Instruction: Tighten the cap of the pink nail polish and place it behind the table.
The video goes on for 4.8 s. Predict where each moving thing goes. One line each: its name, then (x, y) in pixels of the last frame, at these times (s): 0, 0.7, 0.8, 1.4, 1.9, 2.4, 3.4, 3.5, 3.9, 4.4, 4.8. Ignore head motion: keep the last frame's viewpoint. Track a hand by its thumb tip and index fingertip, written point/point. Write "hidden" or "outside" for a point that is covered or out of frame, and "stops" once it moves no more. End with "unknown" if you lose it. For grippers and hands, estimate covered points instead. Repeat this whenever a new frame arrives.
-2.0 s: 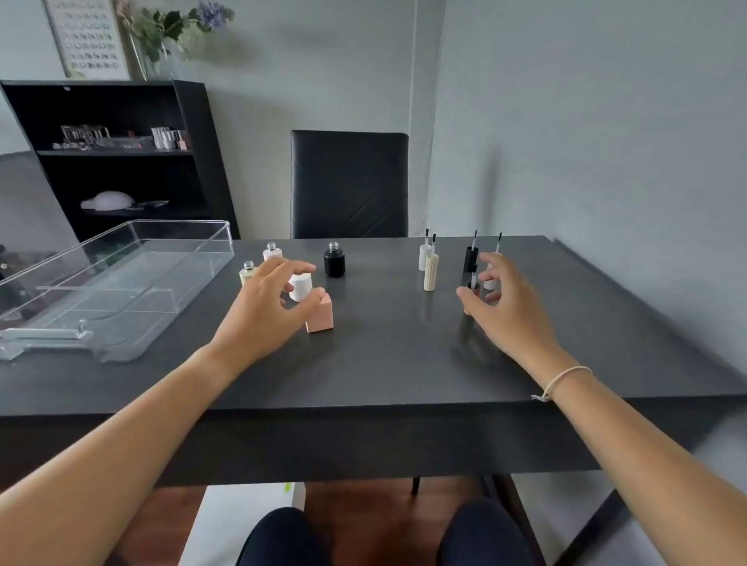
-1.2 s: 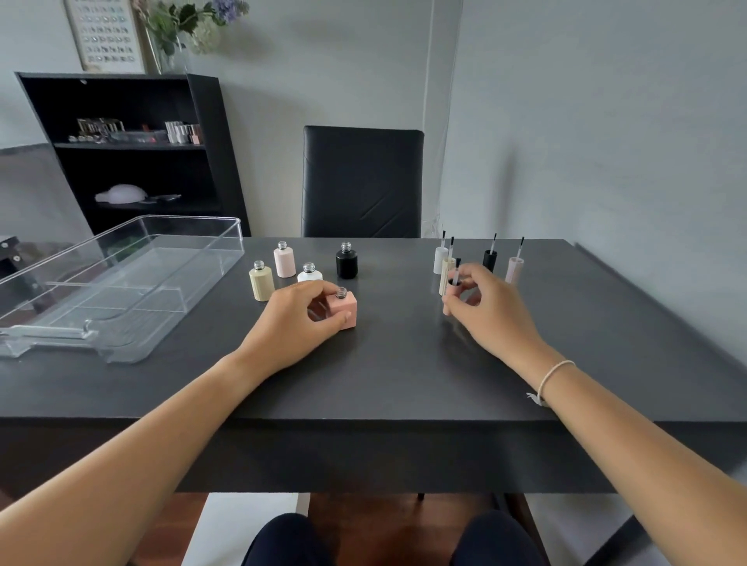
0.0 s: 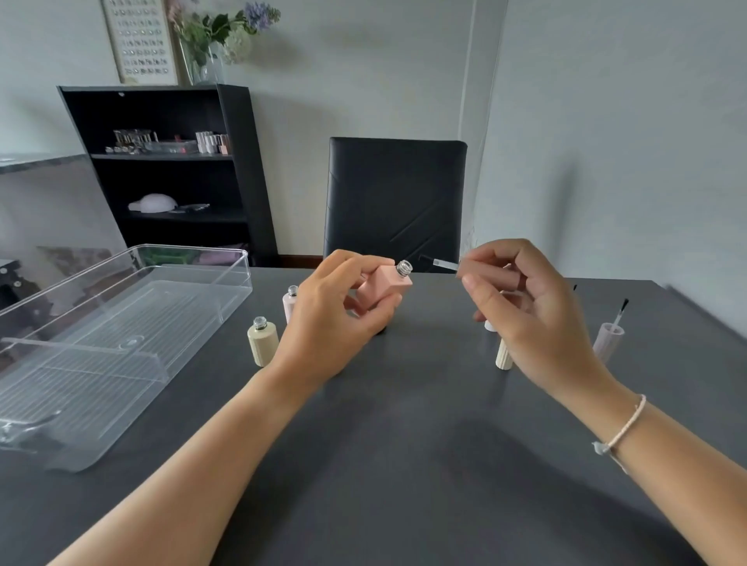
square pink nail polish bottle: (384, 285) (392, 292) (392, 294) (398, 305) (404, 315) (408, 319) stops
pink brush cap: (488, 274) (487, 281) (486, 283) (471, 292) (458, 300) (460, 303) (455, 307) stops
left hand: (394, 294)/(399, 264) (398, 301)/(405, 272) (398, 301)/(405, 273) (411, 313)/(414, 284) (422, 321)/(425, 294) (425, 326)/(431, 297) stops
right hand: (468, 275)/(468, 265) (467, 278)/(463, 274) (465, 279)/(462, 275) (453, 295)/(446, 292) (439, 305)/(447, 296) (452, 314)/(458, 295) (458, 291)/(472, 301) (458, 303)/(463, 294) (462, 299)/(463, 295) (467, 299)/(465, 295) (461, 295)/(467, 292)

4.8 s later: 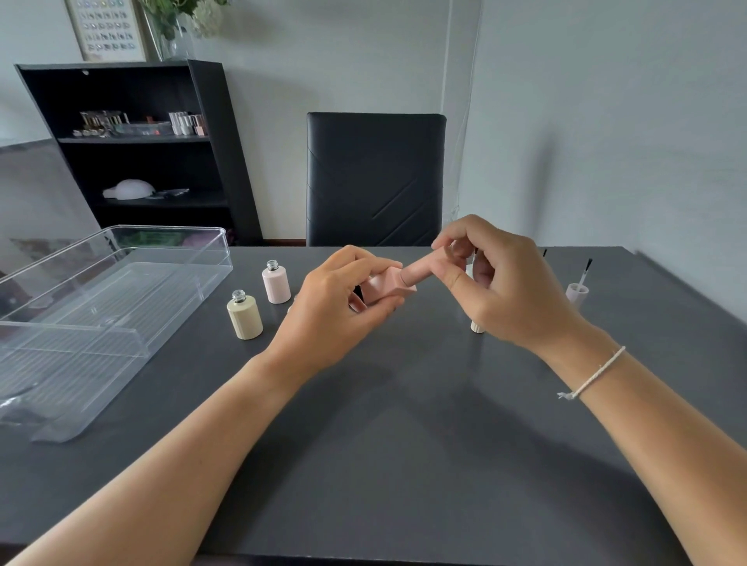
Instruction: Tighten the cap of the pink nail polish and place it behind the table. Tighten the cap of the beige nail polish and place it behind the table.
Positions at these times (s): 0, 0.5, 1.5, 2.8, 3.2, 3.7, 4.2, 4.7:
square pink nail polish bottle: (384, 285) (392, 287) (420, 247) (414, 257) stops
pink brush cap: (425, 267) (427, 267) (422, 218) (416, 229) stops
beige nail polish bottle: (245, 316) (245, 316) (245, 316) (245, 316) (245, 316) (245, 316) (245, 317) (251, 274)
beige ribbed brush cap: (477, 326) (477, 326) (477, 326) (477, 326) (477, 326) (477, 326) (480, 322) (465, 311)
left hand: (403, 293)/(405, 264) (407, 297)/(414, 270) (427, 355)/(427, 325) (425, 347)/(424, 324) (353, 263)/(365, 259) (249, 284)/(240, 259) (250, 313)/(249, 284) (261, 274)/(254, 246)
right hand: (432, 258)/(438, 256) (435, 249)/(442, 257) (413, 201)/(424, 213) (438, 170)/(446, 174) (474, 276)/(501, 246) (463, 305)/(475, 299) (462, 305)/(473, 301) (446, 297)/(455, 297)

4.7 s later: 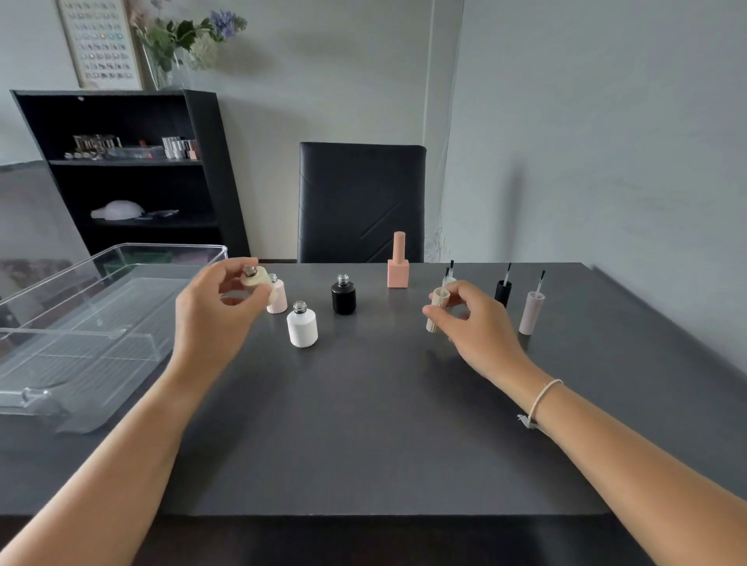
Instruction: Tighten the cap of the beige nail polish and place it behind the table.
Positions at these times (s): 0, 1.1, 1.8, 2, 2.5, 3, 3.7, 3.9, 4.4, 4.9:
beige nail polish bottle: (257, 284) (379, 276) (383, 286) (386, 289) stops
beige ribbed brush cap: (437, 309) (462, 256) (448, 268) (438, 277) (435, 282) stops
left hand: (264, 284)/(259, 260) (399, 288)/(398, 259) (403, 298)/(402, 269) (405, 303)/(406, 274) stops
right hand: (425, 304)/(433, 303) (439, 252)/(444, 257) (427, 266)/(432, 271) (426, 278)/(423, 280) (428, 259)/(446, 299) (431, 262)/(450, 305) (433, 260)/(451, 298) (438, 260)/(441, 283) (432, 259)/(454, 301) (433, 269)/(447, 294)

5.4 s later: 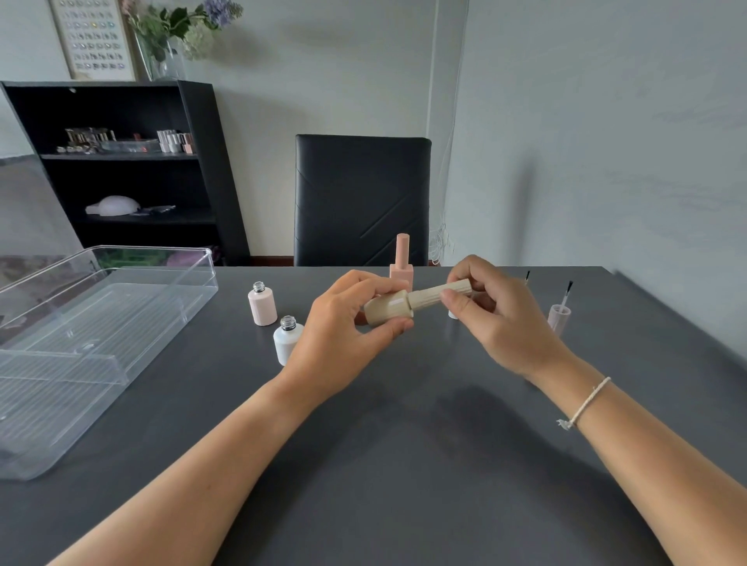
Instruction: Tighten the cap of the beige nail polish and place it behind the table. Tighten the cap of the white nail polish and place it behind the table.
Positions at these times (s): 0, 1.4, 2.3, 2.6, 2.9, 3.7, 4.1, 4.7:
beige nail polish bottle: (388, 308) (400, 324) (363, 261) (360, 275) (358, 284) stops
beige ribbed brush cap: (440, 294) (446, 301) (370, 226) (364, 242) (360, 250) stops
left hand: (411, 319)/(411, 286) (421, 332)/(420, 297) (428, 369)/(426, 346) (428, 367)/(426, 344) (427, 367)/(424, 342) (419, 339)/(424, 329) (301, 298)/(296, 271) (305, 351)/(299, 328)
right hand: (440, 292)/(451, 301) (445, 286)/(455, 309) (360, 214)/(368, 218) (356, 232)/(361, 231) (356, 237)/(359, 235) (452, 260)/(466, 229) (436, 291)/(460, 256) (452, 302)/(456, 282)

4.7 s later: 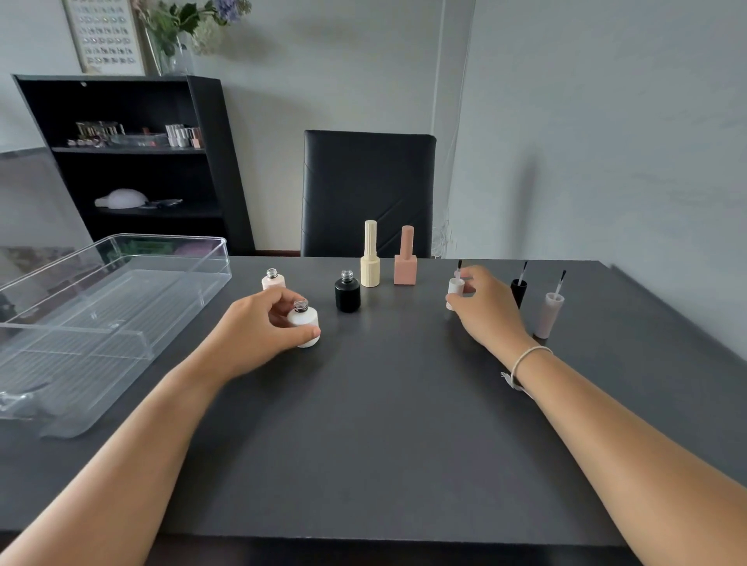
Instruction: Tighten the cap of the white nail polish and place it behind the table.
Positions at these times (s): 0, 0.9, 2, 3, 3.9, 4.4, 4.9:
white nail polish bottle: (305, 326) (327, 311) (344, 319) stops
white brush cap: (455, 293) (402, 292) (394, 310) (387, 311) stops
left hand: (316, 331)/(310, 310) (345, 324)/(331, 296) (361, 337)/(358, 302) (367, 338)/(362, 304) stops
right hand: (453, 289)/(458, 271) (390, 295)/(379, 286) (383, 315)/(369, 306) (390, 314)/(393, 308) (386, 299)/(408, 327) (387, 313)/(399, 315) (384, 315)/(396, 311)

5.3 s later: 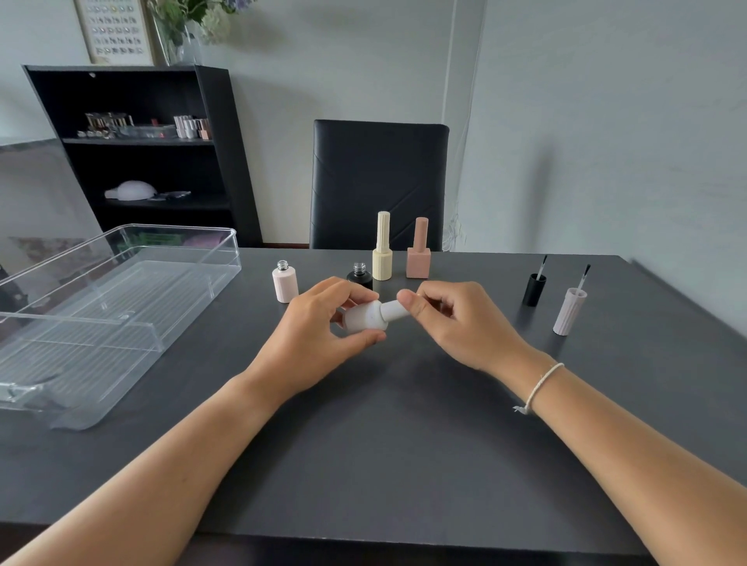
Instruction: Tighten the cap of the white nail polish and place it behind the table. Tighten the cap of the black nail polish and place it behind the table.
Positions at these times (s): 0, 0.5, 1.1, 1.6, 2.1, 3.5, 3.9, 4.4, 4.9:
white nail polish bottle: (364, 317) (366, 318) (366, 318) (400, 327) (453, 263) (448, 267) stops
white brush cap: (399, 308) (400, 309) (400, 309) (414, 294) (459, 232) (452, 238) stops
left hand: (384, 335)/(379, 299) (385, 336)/(382, 300) (385, 336)/(382, 300) (392, 335)/(391, 304) (389, 351)/(393, 334) stops
right hand: (399, 293)/(427, 324) (401, 296)/(420, 318) (399, 296)/(418, 318) (405, 290)/(414, 297) (449, 219)/(462, 231) (600, 193)/(588, 190) (555, 284)/(538, 273) (549, 294)/(531, 276) (534, 295)/(517, 283)

